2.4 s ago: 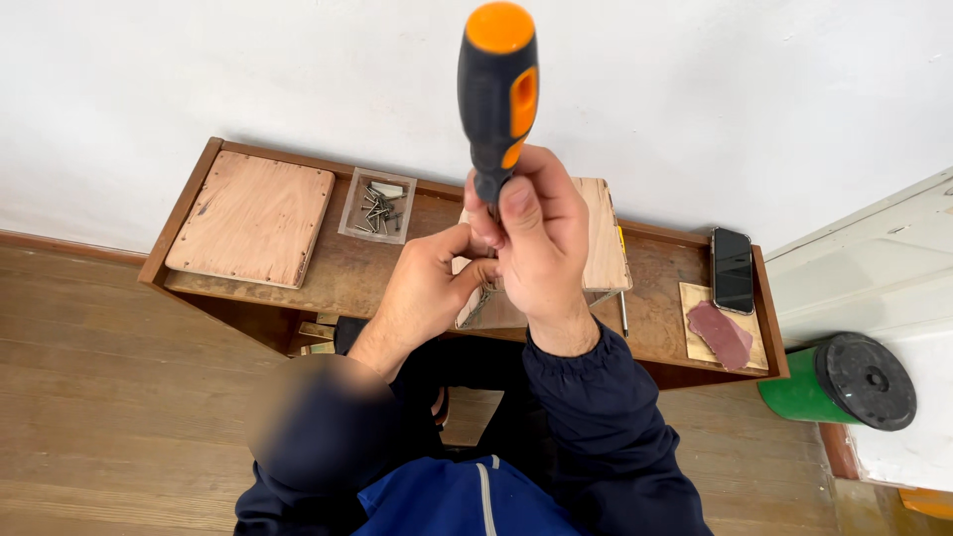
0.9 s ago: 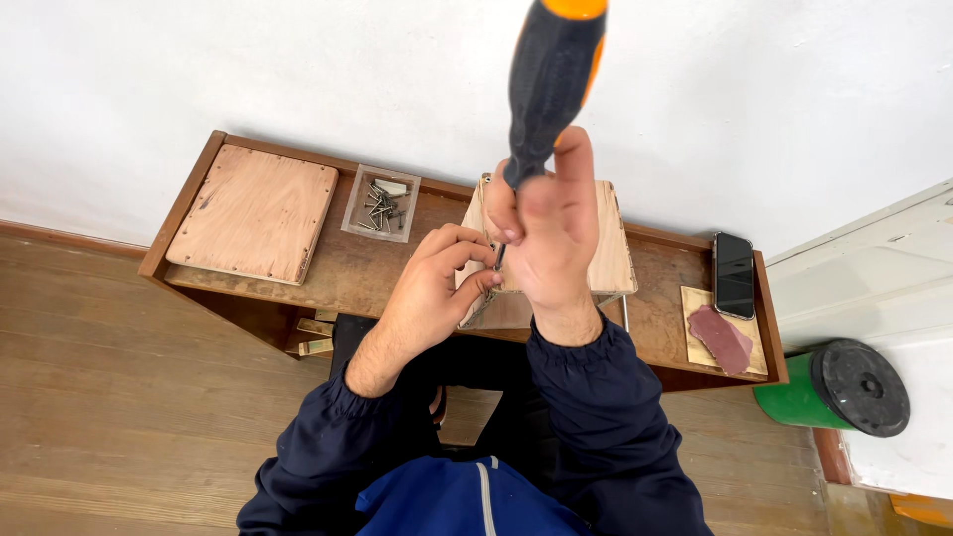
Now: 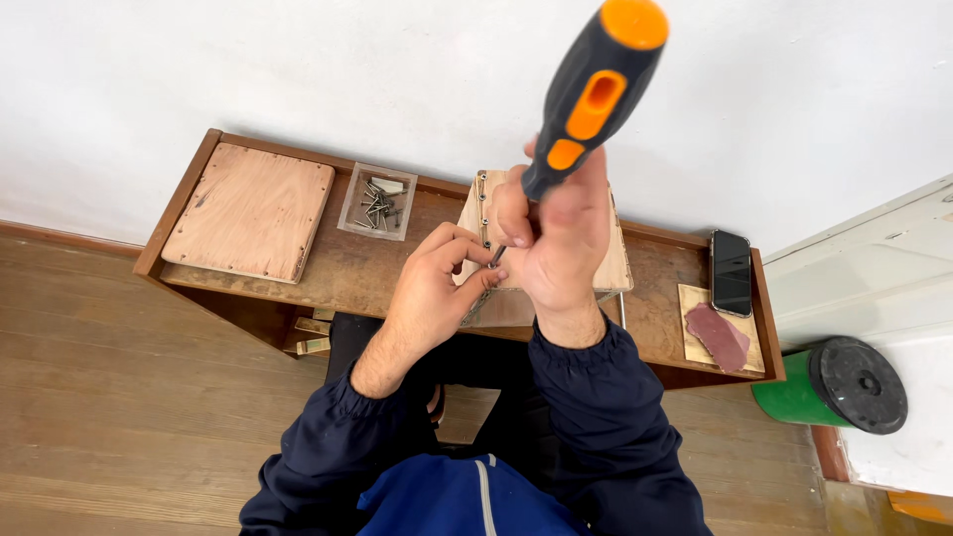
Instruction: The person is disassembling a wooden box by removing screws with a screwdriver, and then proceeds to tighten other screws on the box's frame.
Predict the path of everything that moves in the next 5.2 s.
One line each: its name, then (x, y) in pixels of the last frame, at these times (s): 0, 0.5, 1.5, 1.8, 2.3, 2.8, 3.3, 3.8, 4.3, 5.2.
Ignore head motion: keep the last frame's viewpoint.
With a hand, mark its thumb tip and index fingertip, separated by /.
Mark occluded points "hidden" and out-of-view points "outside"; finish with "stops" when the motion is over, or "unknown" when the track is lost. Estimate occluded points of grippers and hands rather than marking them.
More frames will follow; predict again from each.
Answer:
black and orange screwdriver: (564, 146) (708, 157) (665, 148) (654, 140) (629, 128) (594, 96) (592, 88) (559, 77) (553, 110) (571, 117)
small metal screw: (493, 265) (490, 265) (441, 230) (378, 205) hidden hidden hidden hidden hidden hidden
left hand: (502, 270)/(495, 261) (513, 271)/(488, 268) (464, 234)/(455, 230) (374, 202)/(381, 207) (353, 212)/(364, 196) (386, 213)/(394, 209) (390, 220)/(398, 217) (434, 227)/(444, 224) (516, 280)/(484, 221) (519, 285)/(487, 230)
right hand: (574, 187)/(526, 152) (710, 185)/(622, 172) (684, 168)/(605, 144) (677, 157)/(588, 155) (650, 151)/(571, 139) (601, 122)/(547, 111) (583, 117)/(554, 113) (523, 120)/(533, 116) (577, 125)/(498, 118) (565, 153)/(543, 129)

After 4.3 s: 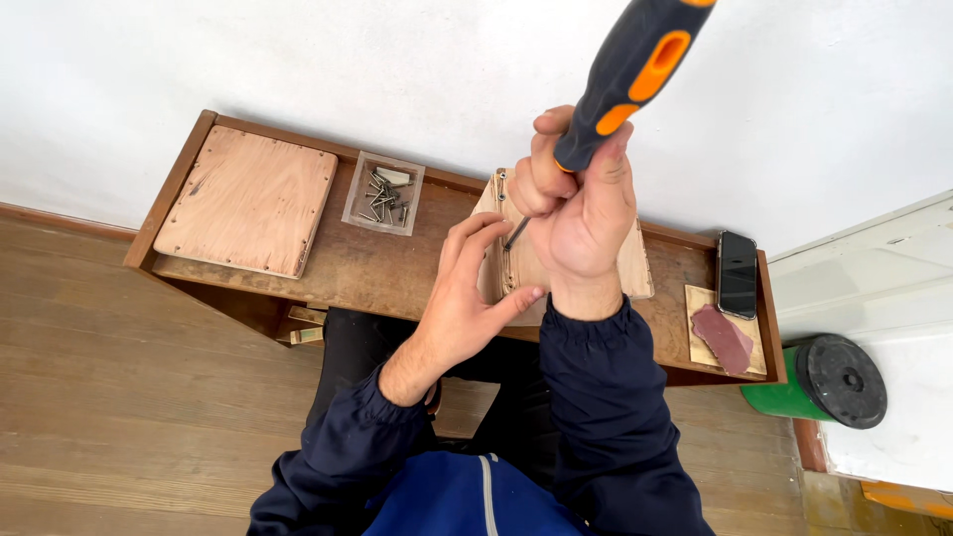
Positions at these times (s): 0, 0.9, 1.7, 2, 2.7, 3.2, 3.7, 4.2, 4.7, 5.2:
black and orange screwdriver: (602, 116) (618, 124) (637, 126) (617, 119) (635, 126) (632, 115) (633, 122) stops
right hand: (626, 133)/(540, 122) (611, 163)/(584, 135) (658, 155)/(570, 154) (637, 154)/(576, 136) (663, 162)/(588, 131) (650, 160)/(595, 128) (644, 163)/(594, 136) (664, 160)/(576, 143) (663, 152)/(574, 142) (641, 176)/(585, 129)

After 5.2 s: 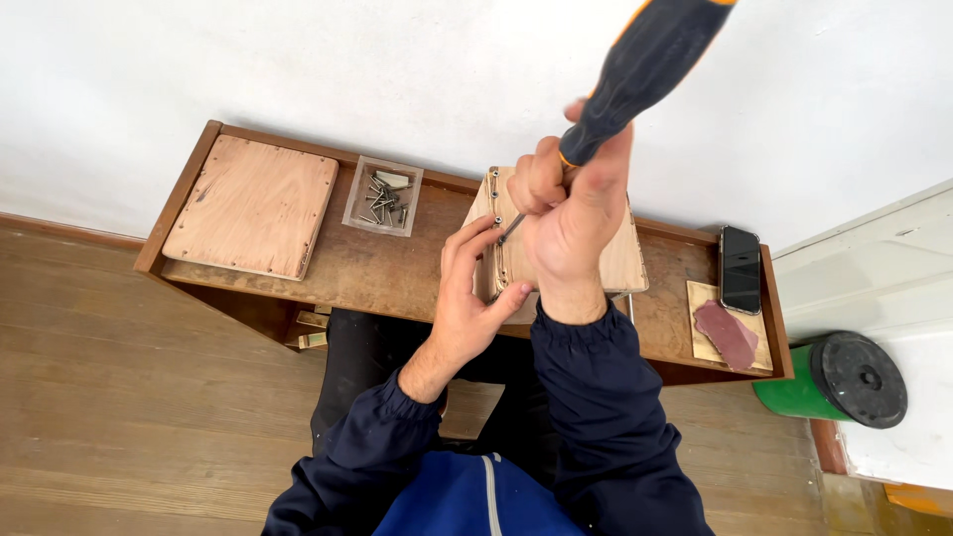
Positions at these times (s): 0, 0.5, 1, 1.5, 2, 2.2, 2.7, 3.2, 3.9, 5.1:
black and orange screwdriver: (608, 110) (620, 109) (629, 118) (601, 109) (616, 114) (635, 110) (726, 143) (708, 137) (674, 149) (654, 118)
left hand: (530, 284)/(500, 230) (531, 284)/(501, 230) (530, 284)/(500, 231) (531, 284)/(501, 231) (531, 282)/(503, 231) (514, 258)/(509, 227) (505, 241)/(506, 233) (517, 241)/(514, 229) (504, 242)/(510, 234) (530, 240)/(502, 233)
right hand: (617, 161)/(564, 119) (640, 145)/(566, 123) (651, 151)/(555, 144) (632, 164)/(551, 118) (635, 149)/(541, 147) (643, 155)/(569, 127) (728, 187)/(627, 171) (710, 183)/(616, 169) (626, 202)/(563, 216) (606, 194)/(561, 218)

